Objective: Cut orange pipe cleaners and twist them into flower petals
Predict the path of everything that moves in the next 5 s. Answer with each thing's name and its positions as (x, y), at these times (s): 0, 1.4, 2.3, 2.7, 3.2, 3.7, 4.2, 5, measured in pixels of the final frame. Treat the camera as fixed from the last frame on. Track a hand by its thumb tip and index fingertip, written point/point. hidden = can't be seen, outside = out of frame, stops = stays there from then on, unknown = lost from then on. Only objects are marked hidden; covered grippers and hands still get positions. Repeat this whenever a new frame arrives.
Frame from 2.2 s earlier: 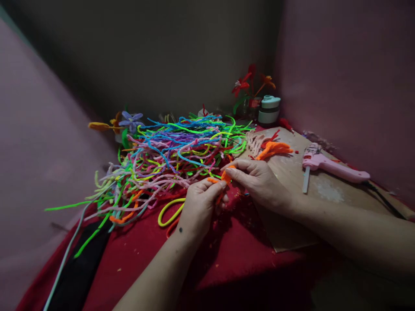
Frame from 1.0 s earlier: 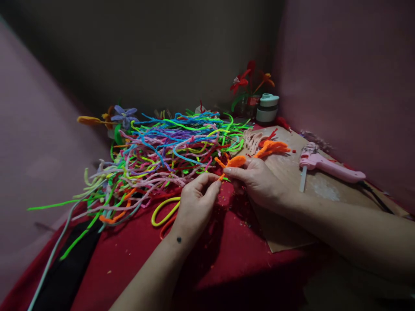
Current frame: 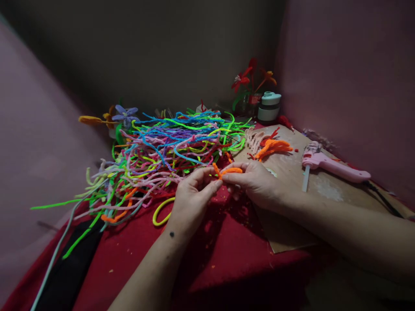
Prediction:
orange pipe cleaner petal: (228, 171) (230, 173) (231, 172) (229, 174) (226, 167) (226, 168) (219, 180) (209, 171)
left hand: (224, 181)/(221, 174) (223, 188)/(223, 193) (218, 188)/(220, 190) (218, 178)/(225, 196) (222, 184)/(223, 194) (227, 189)/(228, 202) (219, 181)/(219, 180) (219, 178)/(216, 188)
right hand: (224, 179)/(224, 182) (228, 183)/(231, 188) (229, 182)/(235, 186) (229, 183)/(234, 188) (223, 180)/(227, 183) (219, 178)/(222, 183) (215, 196)/(223, 203) (214, 191)/(221, 202)

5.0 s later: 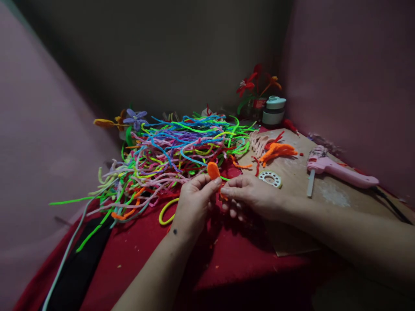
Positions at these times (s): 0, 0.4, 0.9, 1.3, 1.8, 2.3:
orange pipe cleaner petal: (214, 173) (220, 178) (221, 180) (228, 181) (230, 183) (229, 174)
left hand: (224, 180)/(221, 189) (226, 185)/(221, 194) (226, 187)/(219, 196) (232, 191)/(227, 202) (235, 193)/(228, 205) (231, 189)/(228, 197)
right hand: (219, 192)/(226, 203) (226, 182)/(227, 187) (232, 177)/(231, 180) (227, 182)/(227, 182) (229, 176)/(227, 181) (229, 174)/(226, 177)

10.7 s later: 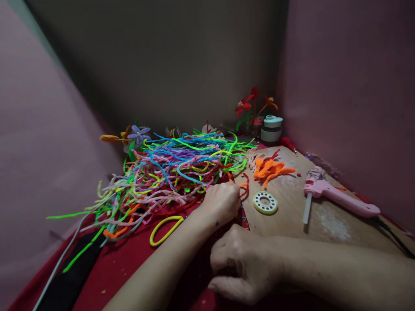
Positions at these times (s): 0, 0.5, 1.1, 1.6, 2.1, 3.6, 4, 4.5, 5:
red pipe cleaner: (246, 192) (184, 154) (176, 155) (166, 158) (135, 168) hidden hidden hidden hidden
long orange pipe cleaner: (231, 180) (231, 180) (231, 180) (231, 180) (231, 180) (231, 180) (232, 184) (233, 190) hidden
left hand: (234, 197)/(238, 202) (195, 167)/(193, 166) (180, 169)/(176, 170) (177, 173)/(175, 176) (155, 173)/(150, 178) (140, 184)/(131, 181) (198, 191)/(199, 168) (210, 181)/(217, 167) (214, 185)/(219, 167)
right hand: (215, 291)/(226, 288) (214, 283)/(232, 284) (223, 198)/(223, 186) (219, 208)/(219, 216) (216, 217)/(217, 222) (229, 191)/(227, 192) (233, 184)/(233, 187) (258, 197)/(261, 203) unknown

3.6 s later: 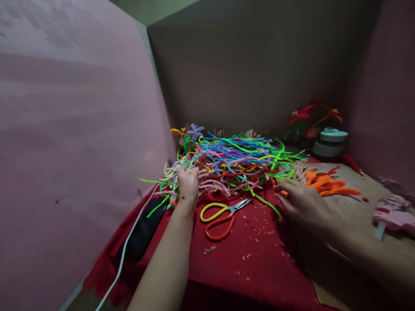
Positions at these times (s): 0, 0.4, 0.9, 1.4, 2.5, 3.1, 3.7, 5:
long orange pipe cleaner: (275, 184) (279, 187) (285, 191) hidden (253, 173) (231, 167) (234, 166) (304, 166)
green pipe cleaner: hidden hidden (266, 177) hidden (193, 132) hidden hidden hidden
left hand: (199, 168)/(193, 165) (248, 184)/(254, 164) (254, 180)/(262, 169) (257, 184)/(265, 169) (200, 144)/(203, 143) (250, 175)/(251, 171) (245, 170)/(248, 176) (265, 202)/(262, 203)
right hand: (277, 192)/(272, 193) (279, 187)/(277, 191) (315, 203)/(316, 210) unknown

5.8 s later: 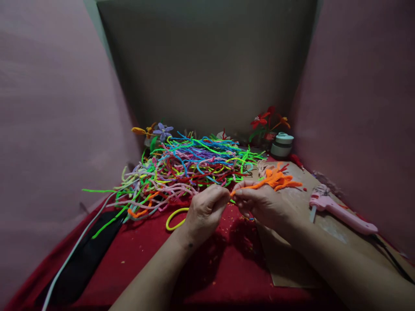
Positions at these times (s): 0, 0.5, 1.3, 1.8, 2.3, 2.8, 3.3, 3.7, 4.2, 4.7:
long orange pipe cleaner: (265, 181) (268, 182) (271, 186) (300, 204) (289, 204) (278, 190) (308, 191) (296, 194) (261, 256) (260, 264)
scissors with yellow and red handles: (180, 220) (197, 223) (195, 231) (204, 231) (205, 232) (204, 233) (201, 238) (190, 220) (188, 207) (193, 211)
left hand: (228, 199)/(233, 203) (210, 201)/(213, 205) (190, 239)/(202, 221) (197, 237)/(208, 222) (198, 238)/(208, 224) (189, 242)/(200, 224) (184, 249)/(198, 227) (207, 222)/(202, 203) (208, 209)/(201, 192) (213, 214)/(209, 196)
right hand: (237, 193)/(238, 194) (236, 187)/(239, 193) (237, 189)/(239, 190) (239, 199)/(236, 197) (236, 199)/(236, 197) (238, 197)/(237, 197) (240, 201)/(237, 205) (238, 203)/(234, 203) (231, 208)/(222, 206) (222, 220)/(224, 222)

